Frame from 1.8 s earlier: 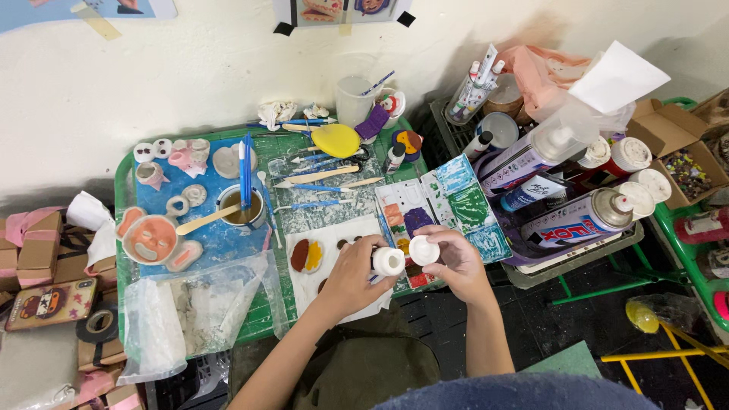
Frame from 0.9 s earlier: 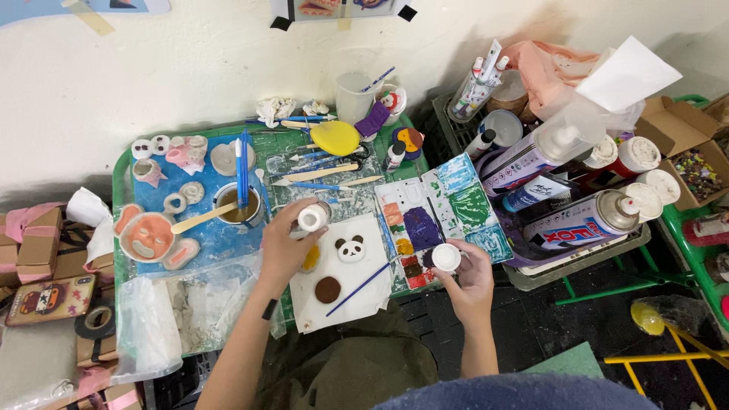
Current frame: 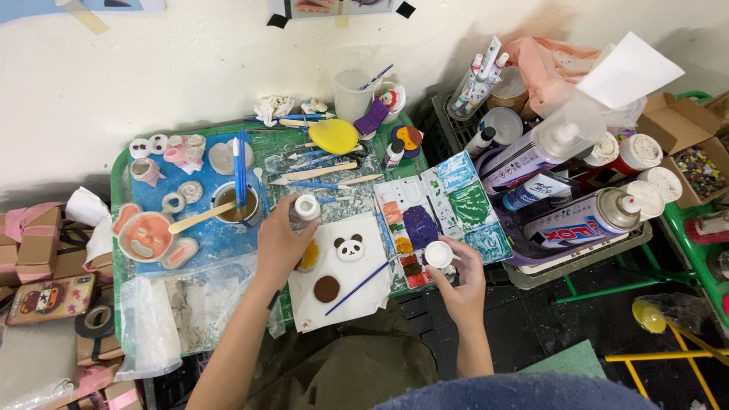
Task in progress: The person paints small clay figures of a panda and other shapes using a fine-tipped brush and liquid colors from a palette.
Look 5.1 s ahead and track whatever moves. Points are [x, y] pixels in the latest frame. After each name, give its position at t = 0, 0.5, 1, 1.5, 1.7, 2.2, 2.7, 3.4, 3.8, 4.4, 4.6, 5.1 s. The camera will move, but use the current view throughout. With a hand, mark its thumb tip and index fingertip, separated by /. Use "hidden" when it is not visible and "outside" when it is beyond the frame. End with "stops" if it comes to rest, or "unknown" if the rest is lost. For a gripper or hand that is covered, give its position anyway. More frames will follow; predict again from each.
white jar lid: [439, 254] [416, 253] [323, 301] [280, 294] [260, 293] [235, 298] [217, 298] [219, 293] [219, 295] [224, 293] stops
left hand: [319, 223]/[299, 198] [314, 225]/[293, 193] [304, 293]/[331, 290] [259, 295]/[290, 279] [245, 301]/[264, 278] [220, 311]/[229, 284] [204, 311]/[218, 284] [205, 306]/[218, 280] [207, 306]/[219, 280] [212, 305]/[221, 279] stops
right hand: [429, 267]/[451, 242] [405, 267]/[426, 241] [324, 316]/[331, 279] [356, 238]/[355, 218] [353, 203]/[349, 189] [299, 205]/[299, 196] [320, 223]/[299, 219] [330, 182]/[325, 173] [347, 189]/[329, 173] [330, 177]/[328, 168] [304, 182]/[302, 175] [270, 187]/[280, 183]

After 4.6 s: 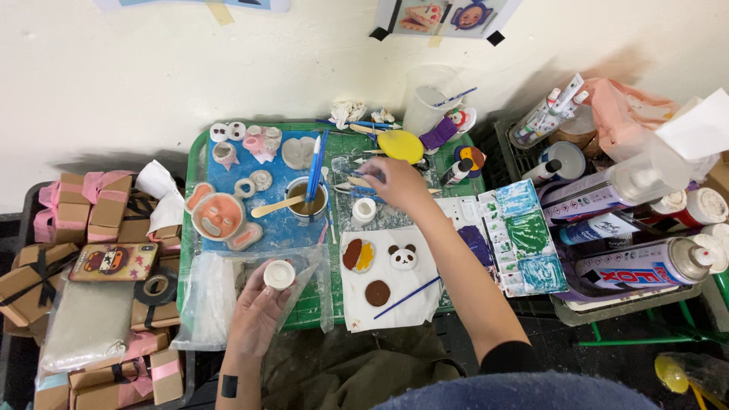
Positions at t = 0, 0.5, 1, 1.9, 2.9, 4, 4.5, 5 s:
white jar lid: [278, 274] [276, 277] [279, 277] [337, 262] [314, 264] [331, 266] [332, 267] [346, 273]
blue sculpting tool with white tips: hidden hidden [355, 166] [401, 272] hidden [401, 249] [418, 265] [411, 299]
left hand: [270, 286]/[274, 263] [267, 289]/[272, 267] [269, 289]/[272, 265] [333, 280]/[332, 251] [307, 279]/[308, 249] [324, 282]/[326, 252] [324, 282]/[326, 253] [339, 290]/[340, 258]
right hand: [366, 179]/[364, 172] [325, 179]/[335, 177] [370, 144]/[370, 146] [421, 287]/[419, 275] [383, 169]/[383, 164] [402, 252]/[408, 247] [422, 265]/[413, 258] [404, 295]/[406, 289]

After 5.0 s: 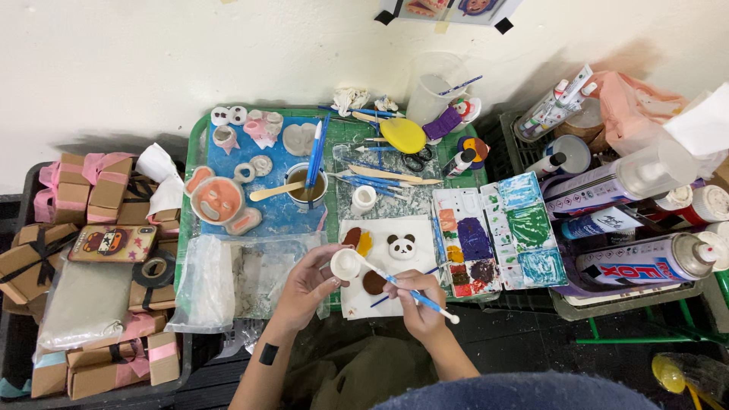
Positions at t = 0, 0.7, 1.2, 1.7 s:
blue sculpting tool with white tips: [410, 293] [402, 297] [402, 281] [475, 271]
left hand: [338, 281]/[340, 249] [347, 284]/[346, 253] [354, 280]/[349, 252] [338, 280]/[330, 251]
right hand: [403, 288]/[406, 283] [394, 297]/[393, 292] [404, 281]/[398, 282] [472, 267]/[467, 266]

